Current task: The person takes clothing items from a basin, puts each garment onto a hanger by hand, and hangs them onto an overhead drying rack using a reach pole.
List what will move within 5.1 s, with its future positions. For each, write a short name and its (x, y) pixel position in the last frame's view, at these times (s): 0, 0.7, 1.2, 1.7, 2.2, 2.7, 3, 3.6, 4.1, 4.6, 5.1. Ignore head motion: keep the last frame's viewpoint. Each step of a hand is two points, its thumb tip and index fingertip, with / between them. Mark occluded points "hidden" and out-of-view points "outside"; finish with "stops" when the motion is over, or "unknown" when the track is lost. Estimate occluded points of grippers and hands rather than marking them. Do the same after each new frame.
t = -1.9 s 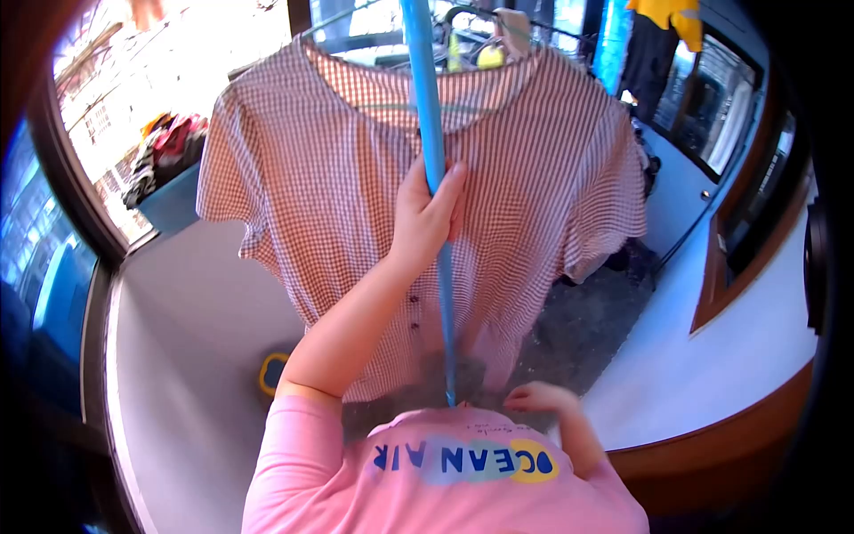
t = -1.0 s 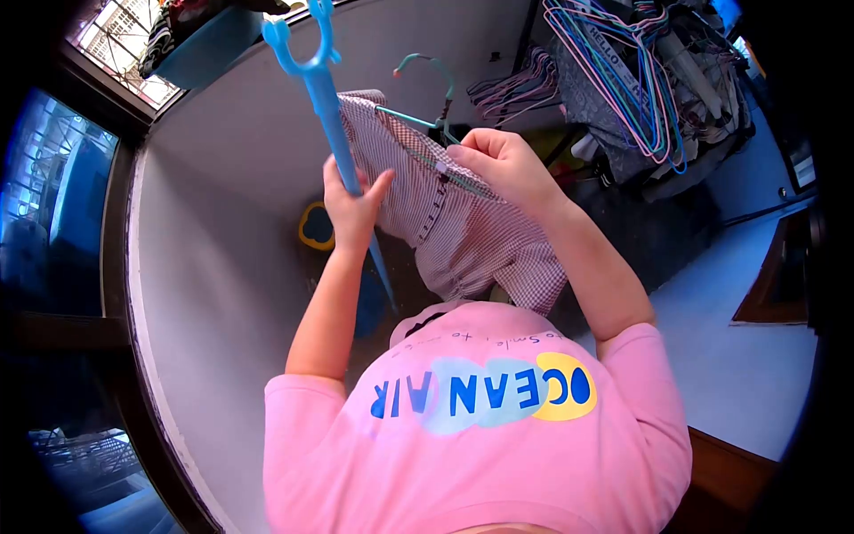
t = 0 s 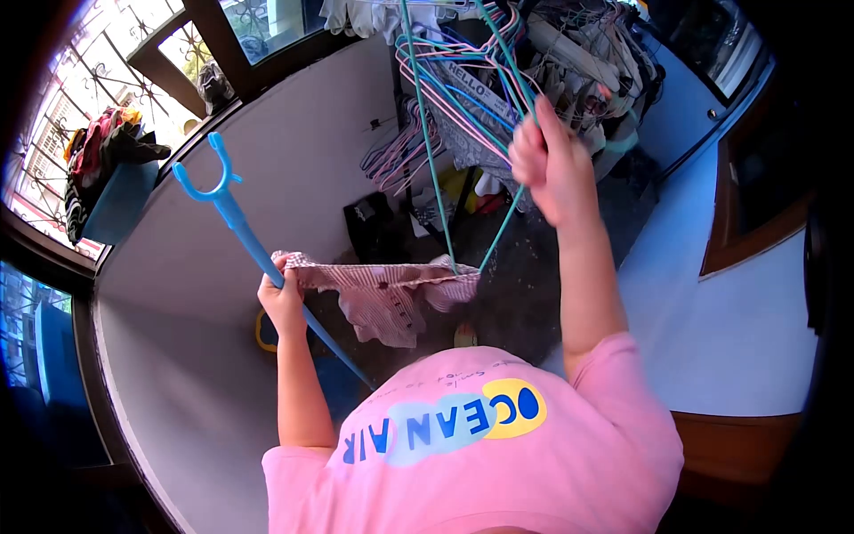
blue forked reach pole: (278, 278) (234, 310) (235, 290) (389, 349) (524, 423) (579, 455) (515, 437) (199, 484) (223, 485) (232, 484) (233, 483)
pink checked blouse: (380, 291) (308, 310) (333, 328) (518, 383) (499, 522) (701, 515) hidden hidden hidden hidden hidden
green hanger with pink tip: (474, 147) (482, 79) (490, 112) stops
left hand: (288, 269)/(292, 259) (250, 284)/(251, 273) (265, 279)/(279, 266) (383, 304)/(388, 294) (563, 392)/(561, 388) (621, 431)/(623, 413) (516, 408)/(510, 398) (193, 461)/(206, 461) (216, 474)/(228, 477) (226, 476)/(241, 489) (244, 444)/(248, 450)
right hand: (543, 101)/(540, 145) (487, 33)/(480, 56) (407, 292)/(379, 238) (557, 408)/(550, 398) outside/(521, 531) (710, 515)/(699, 519) (645, 488)/(643, 488) (511, 404)/(509, 402) (402, 338)/(402, 336) (197, 264)/(190, 261) (72, 140)/(72, 123)

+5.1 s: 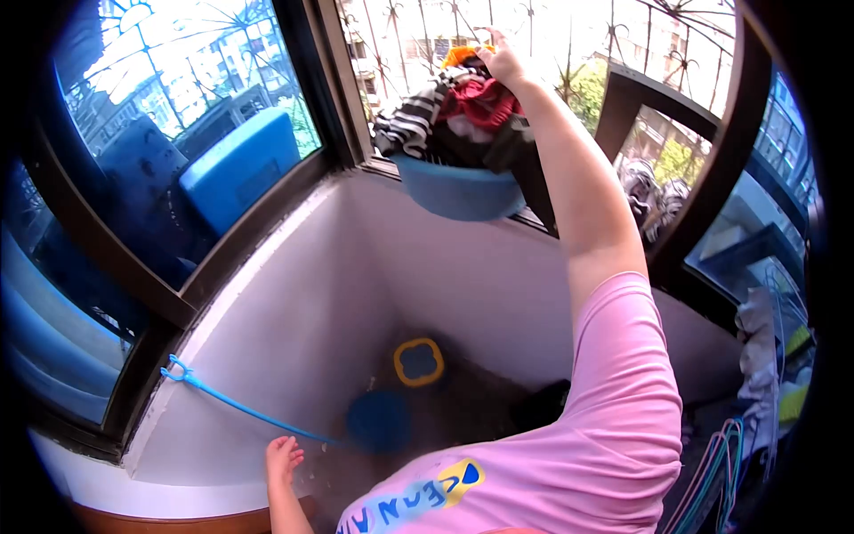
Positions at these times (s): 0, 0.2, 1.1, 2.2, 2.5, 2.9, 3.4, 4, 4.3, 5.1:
yellow and black jersey: (463, 56) (465, 55) (596, 39) (541, 484) (456, 489) (421, 514) (481, 522) outside outside outside
left hand: (293, 438)/(288, 437) (312, 404)/(298, 392) (469, 195)/(460, 154) (473, 413)/(488, 400) (386, 387)/(405, 398) (430, 441)/(462, 426) (441, 502)/(462, 488) (493, 484)/(507, 460) outside (512, 523)/(520, 523)
right hand: (473, 48)/(487, 31) (454, 63)/(476, 63) unknown

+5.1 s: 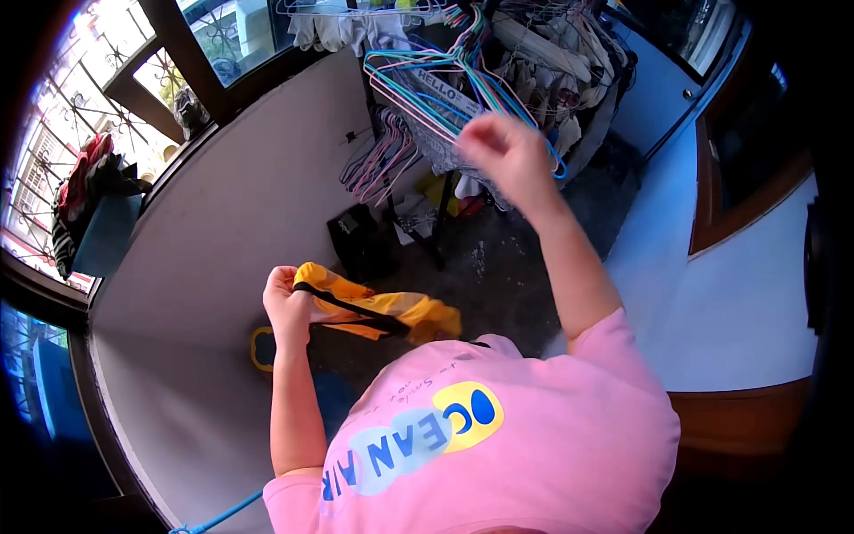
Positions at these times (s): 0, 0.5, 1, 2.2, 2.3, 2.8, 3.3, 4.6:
green hanger with pink tip: (454, 87) (455, 88) (452, 93) (332, 276) (328, 269) (349, 268) (263, 330) (235, 279)
yellow and black jersey: (374, 310) (307, 327) (337, 335) (305, 339) (307, 338) (315, 344) (307, 346) (270, 353)
left hand: (304, 281)/(302, 273) (279, 303)/(277, 293) (283, 318)/(278, 308) (276, 313)/(259, 296) (270, 310)/(259, 308) (263, 316)/(254, 318) (232, 381)/(228, 386) (206, 344)/(201, 359)
right hand: (460, 147)/(469, 139) (477, 72)/(485, 78) (466, 85)/(472, 90) (326, 281)/(320, 275) (311, 272)/(309, 258) (332, 309)/(339, 299) (368, 228)/(375, 226) (348, 377)/(335, 361)

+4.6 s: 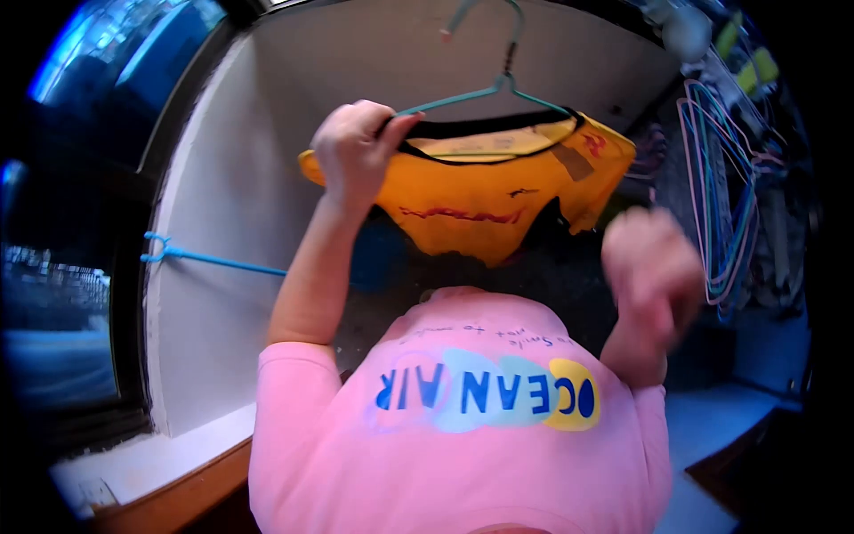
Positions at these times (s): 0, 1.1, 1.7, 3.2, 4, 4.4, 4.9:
blue forked reach pole: (243, 266) (243, 266) (308, 212) (748, 436) hidden hidden hidden
green hanger with pink tip: (496, 104) (369, 205) (524, 229) hidden hidden hidden hidden
yellow and black jersey: (467, 187) (312, 240) (503, 265) (753, 457) hidden hidden hidden
left hand: (416, 119)/(393, 125) (301, 222)/(266, 201) (303, 207)/(308, 208) unknown
right hand: (641, 306)/(633, 281) (389, 206)/(388, 204) (544, 247)/(547, 237) (633, 441)/(652, 449) unknown

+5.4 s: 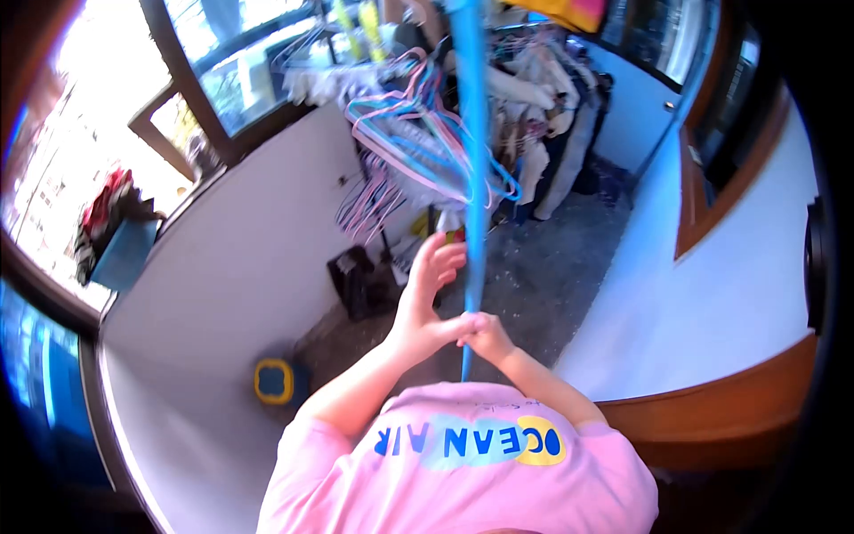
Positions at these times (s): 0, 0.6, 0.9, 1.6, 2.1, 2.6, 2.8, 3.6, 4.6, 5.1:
blue forked reach pole: (475, 200) (230, 532) outside outside outside hidden hidden hidden hidden hidden
black and white striped shorts: (85, 260) (85, 260) (85, 260) (85, 260) (92, 252) (67, 223) (64, 205) (212, 326) (315, 304) (316, 284)
left hand: (482, 314)/(450, 240) (233, 508)/(252, 513) outside outside (187, 467)/(188, 472) (116, 259)/(101, 243) (115, 259)/(101, 247) (184, 308)/(182, 298) (223, 295)/(221, 285) (260, 272)/(256, 266)
right hand: (454, 326)/(461, 329) (443, 397)/(438, 392) (393, 394)/(391, 391) (173, 325)/(167, 320) (73, 238)/(82, 216) (58, 181)/(59, 184) (59, 153)/(58, 156) (184, 304)/(184, 282) (359, 248)/(356, 232) (387, 260)/(381, 254)

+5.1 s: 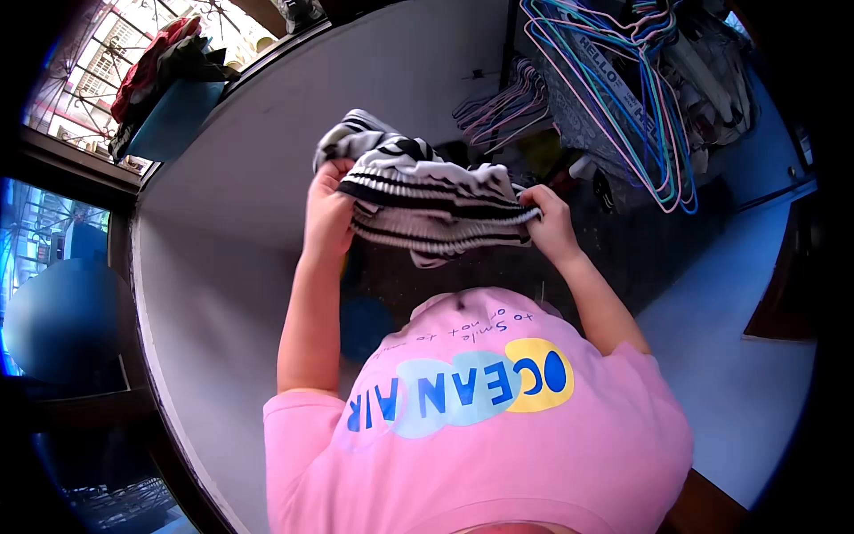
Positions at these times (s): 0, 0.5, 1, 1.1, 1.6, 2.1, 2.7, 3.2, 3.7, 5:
black and white striped shorts: (427, 198) (411, 239) (364, 261) (367, 255) (383, 255) (370, 253) (385, 221) (345, 239) (360, 256) (391, 257)
plain green hanger: (621, 87) (621, 87) (609, 66) (609, 62) (613, 62) (634, 69) (439, 240) (416, 139) (297, 220) (388, 226)
left hand: (366, 176)/(360, 165) (336, 202)/(325, 186) (335, 210)/(321, 196) (335, 215)/(323, 199) (340, 224)/(328, 206) (327, 221)/(318, 199) (371, 196)/(351, 186) (340, 161)/(324, 156) (262, 252)/(243, 258) (334, 279)/(322, 266)
right hand: (531, 206)/(528, 197) (573, 142)/(578, 128) (648, 85)/(661, 88) (644, 67)/(658, 63) (656, 54)/(660, 64) (626, 86)/(646, 107) (443, 224)/(446, 239) (438, 242)/(440, 230) (471, 206)/(494, 195) (385, 224)/(402, 219)

